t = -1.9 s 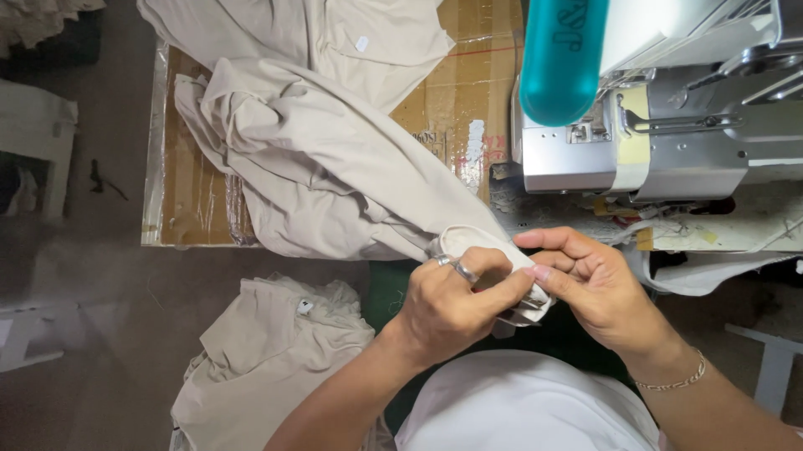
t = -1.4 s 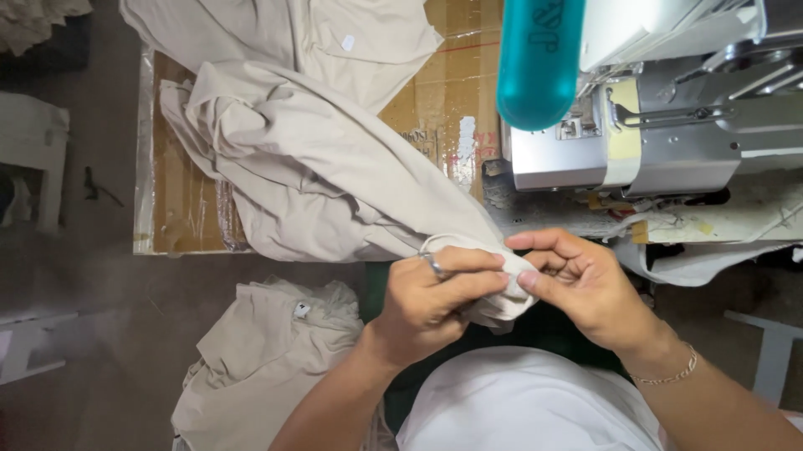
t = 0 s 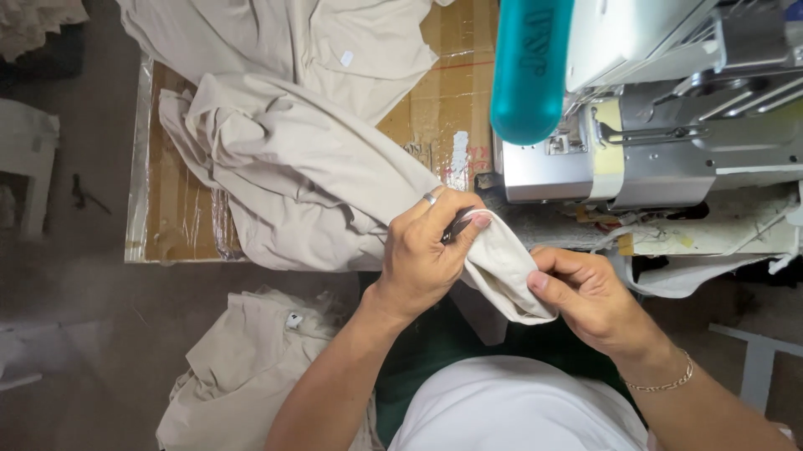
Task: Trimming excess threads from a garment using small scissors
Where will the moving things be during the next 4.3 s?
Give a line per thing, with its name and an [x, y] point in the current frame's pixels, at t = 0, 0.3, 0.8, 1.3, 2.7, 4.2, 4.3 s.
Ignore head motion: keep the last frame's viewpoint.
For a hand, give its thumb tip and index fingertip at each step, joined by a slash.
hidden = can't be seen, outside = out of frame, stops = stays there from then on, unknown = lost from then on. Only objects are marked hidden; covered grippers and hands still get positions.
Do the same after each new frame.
small thread scissors: [457, 227] [449, 241] [505, 288] [511, 284] [498, 284] [493, 290] [488, 290]
left hand: [488, 210]/[484, 210] [512, 243]/[472, 185] [519, 290]/[508, 265] [517, 290]/[507, 265] [511, 292]/[496, 286] [506, 296]/[503, 273] [503, 298]/[501, 277]
right hand: [531, 275]/[522, 291] [550, 261]/[538, 276] [540, 264]/[538, 287] [538, 268]/[533, 289] [523, 272]/[527, 295] stops

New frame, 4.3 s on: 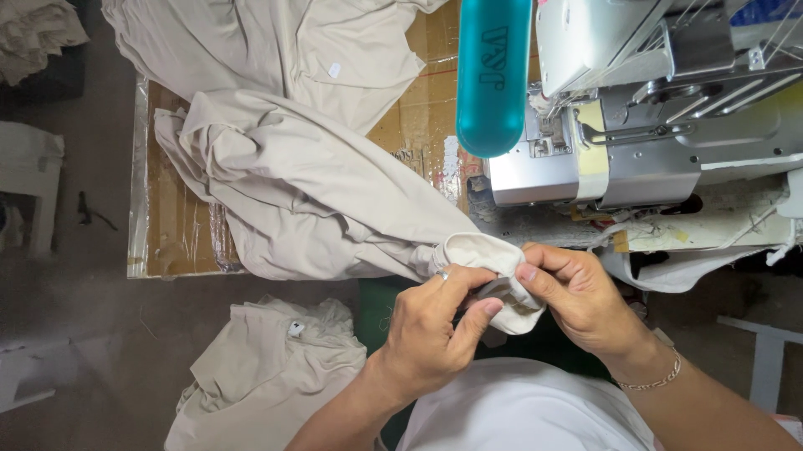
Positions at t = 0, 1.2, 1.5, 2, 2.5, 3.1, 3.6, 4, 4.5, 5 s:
small thread scissors: [478, 293] [463, 337] [488, 297] [404, 315] [492, 295] [494, 301] [495, 305] [484, 300] [486, 331] [470, 326]
left hand: [493, 301]/[491, 280] [492, 344]/[489, 317] [508, 291]/[518, 273] [444, 296]/[452, 306] [513, 310]/[507, 282] [507, 310]/[502, 282] [511, 317]/[506, 291] [503, 312]/[498, 281] [512, 327]/[517, 289] [488, 305]/[500, 312]
right hand: [518, 270]/[525, 294] [555, 279]/[554, 287] [546, 278]/[550, 290] [560, 269]/[561, 274] [536, 283]/[554, 284] [533, 286]/[550, 289] [530, 288]/[548, 292] [523, 294]/[542, 293] [531, 285]/[544, 288] [517, 289]/[541, 292]

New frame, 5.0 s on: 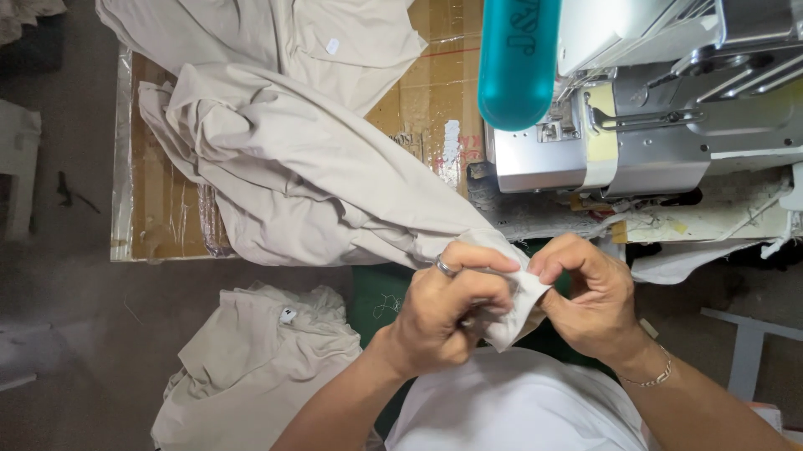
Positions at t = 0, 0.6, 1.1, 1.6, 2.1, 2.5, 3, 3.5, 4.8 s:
beige long-sleeved garment: [321, 175] [318, 176] [323, 175] [338, 179] [315, 181] [306, 184] [311, 190] [315, 185] [321, 183]
small thread scissors: [474, 318] [495, 298] [398, 363] [130, 444] [322, 376] [399, 349] [464, 313] [441, 239] [478, 302]
left hand: [493, 297]/[507, 305] [519, 293]/[507, 278] [426, 355]/[420, 373] outside/[187, 415] [55, 406]/[117, 358] [420, 328]/[418, 316] [467, 306]/[480, 292] [476, 244]/[455, 212] [490, 312]/[474, 287]
right hand: [521, 280]/[545, 284] [526, 277]/[550, 275] [542, 258]/[566, 261] [524, 252]/[529, 240] [499, 321]/[488, 318] [526, 290]/[530, 280] [535, 274]/[524, 261] [518, 283]/[511, 301] [515, 290]/[503, 305]

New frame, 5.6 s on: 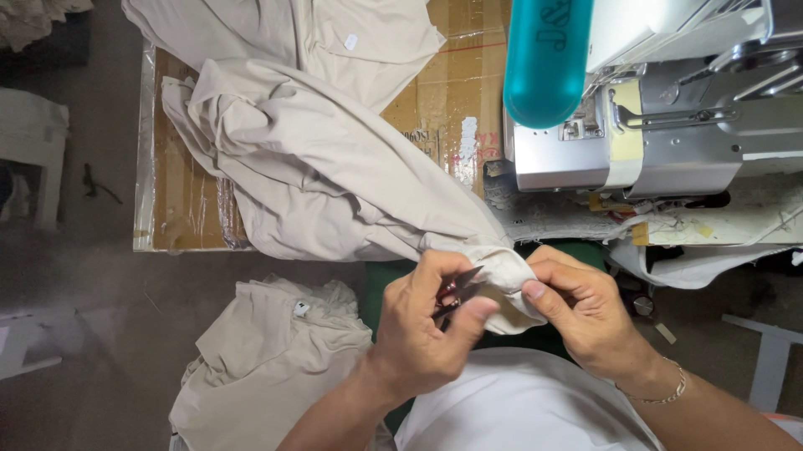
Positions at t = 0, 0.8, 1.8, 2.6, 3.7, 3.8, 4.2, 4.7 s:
small thread scissors: [457, 291] [479, 293] [489, 326] hidden hidden [450, 273] [500, 311] [364, 313]
left hand: [486, 298]/[474, 281] [464, 291]/[481, 280] [521, 294]/[529, 286] [513, 290]/[523, 278] [481, 294]/[486, 293] [472, 267]/[470, 257] [508, 300]/[508, 296] [390, 291]/[394, 294]
right hand: [527, 284]/[516, 301] [519, 286]/[511, 295] [537, 281]/[559, 288] [534, 281]/[556, 280] [531, 282]/[552, 282] stops

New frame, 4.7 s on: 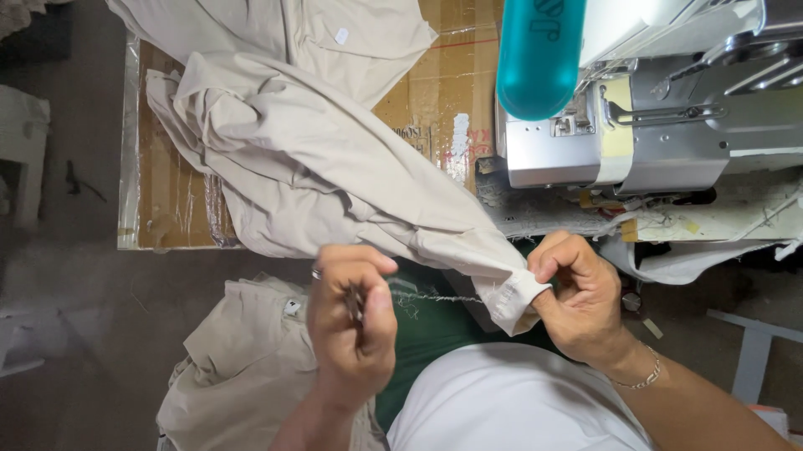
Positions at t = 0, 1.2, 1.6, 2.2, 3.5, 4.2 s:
small thread scissors: [356, 307] [491, 309] [488, 306] [490, 307] [449, 300] [488, 320]
left hand: [383, 284]/[387, 288] [497, 322]/[484, 295] [497, 315]/[482, 292] [498, 316]/[485, 295] [484, 311]/[456, 289] [504, 291]/[506, 278]
right hand: [521, 276]/[544, 281] [513, 289]/[538, 291] [514, 290]/[538, 292] [519, 288]/[531, 296] [521, 285]/[538, 287] [524, 279]/[539, 272]

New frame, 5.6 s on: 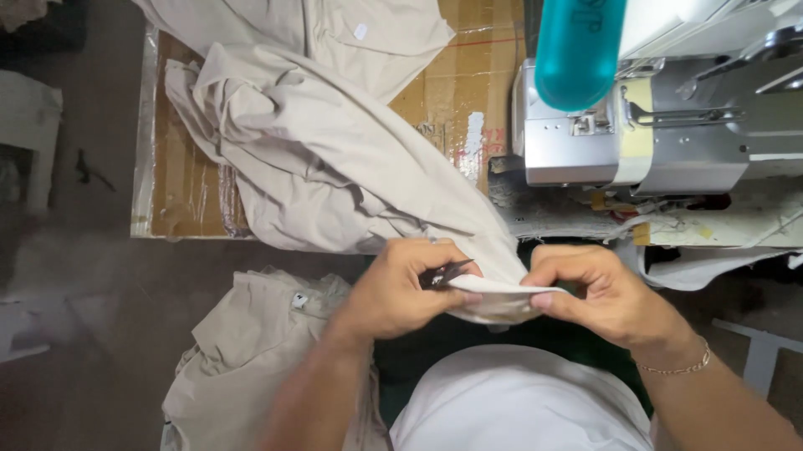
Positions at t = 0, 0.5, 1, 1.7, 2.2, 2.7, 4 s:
small thread scissors: [444, 273] [478, 302] [430, 281] [446, 293] [457, 302] [467, 305] [508, 314]
left hand: [470, 286]/[472, 276] [499, 283]/[501, 269] [438, 257]/[445, 261] [494, 279]/[509, 279] [450, 287]/[469, 281] [480, 295]/[495, 273] [529, 300]/[527, 282]
right hand: [527, 294]/[521, 300] [536, 277]/[525, 295] [529, 287]/[519, 299] [529, 283]/[521, 299] [528, 285]/[518, 298] [524, 304]/[525, 302] [543, 289]/[566, 291]

